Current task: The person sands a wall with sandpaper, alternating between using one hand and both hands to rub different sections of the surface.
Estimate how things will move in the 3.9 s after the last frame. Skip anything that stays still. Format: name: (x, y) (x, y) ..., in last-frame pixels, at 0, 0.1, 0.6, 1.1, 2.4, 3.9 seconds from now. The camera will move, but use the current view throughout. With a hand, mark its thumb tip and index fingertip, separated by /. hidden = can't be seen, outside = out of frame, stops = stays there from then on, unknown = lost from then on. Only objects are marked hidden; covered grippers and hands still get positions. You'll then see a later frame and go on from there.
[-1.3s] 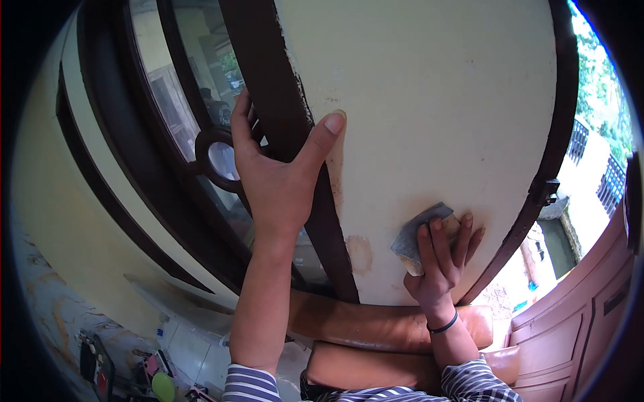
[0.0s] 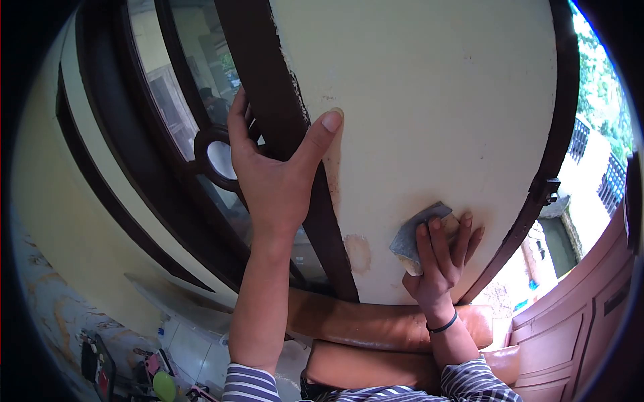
left hand: (339, 114)/(258, 87) (339, 113)/(260, 85) (337, 113)/(258, 88) (336, 112)/(260, 86) (326, 97)/(260, 84) (323, 91)/(264, 82)

